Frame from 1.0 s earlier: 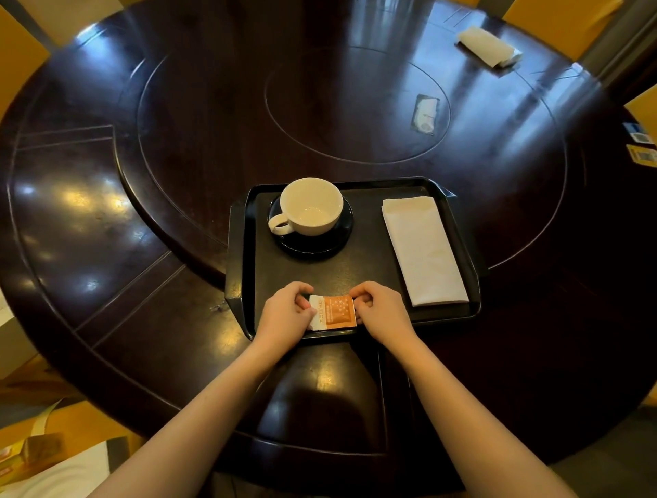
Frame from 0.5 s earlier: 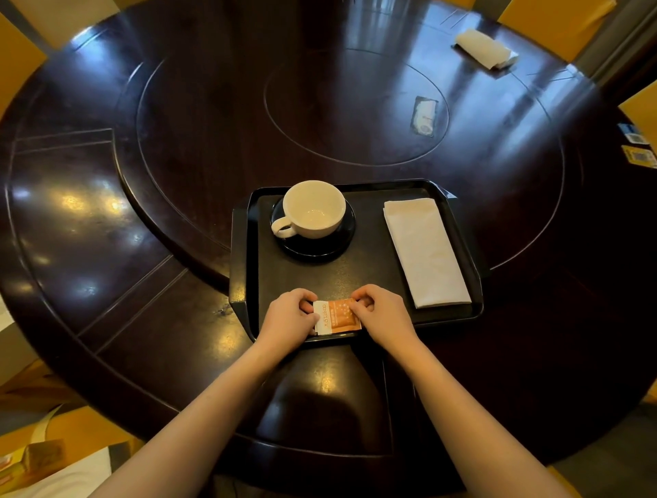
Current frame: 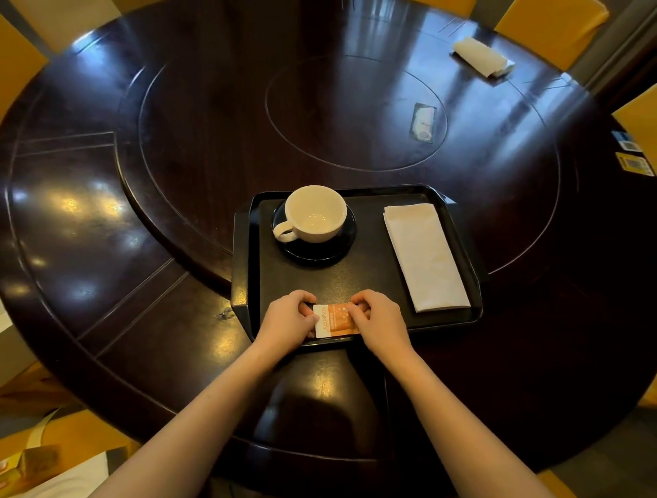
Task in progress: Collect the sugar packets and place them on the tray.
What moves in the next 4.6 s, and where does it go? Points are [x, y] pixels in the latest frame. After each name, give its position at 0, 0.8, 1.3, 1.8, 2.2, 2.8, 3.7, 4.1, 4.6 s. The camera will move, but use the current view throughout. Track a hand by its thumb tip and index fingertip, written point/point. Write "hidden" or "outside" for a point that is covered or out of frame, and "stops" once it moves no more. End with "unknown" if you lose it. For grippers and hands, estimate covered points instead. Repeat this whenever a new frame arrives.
left hand: [315, 313]/[316, 297] [287, 237]/[275, 223] [289, 238]/[283, 231] [282, 228]/[287, 219] [281, 226]/[284, 215] [412, 265]/[405, 238] [319, 292]/[326, 268] [312, 328]/[315, 303] [316, 321]/[316, 295]
right hand: [349, 302]/[350, 298] [350, 229]/[351, 222] [356, 232]/[362, 218] [330, 238]/[339, 202] [327, 241]/[343, 206] [416, 281]/[419, 255] [368, 304]/[365, 285] [352, 311]/[350, 294] [354, 305]/[351, 291]

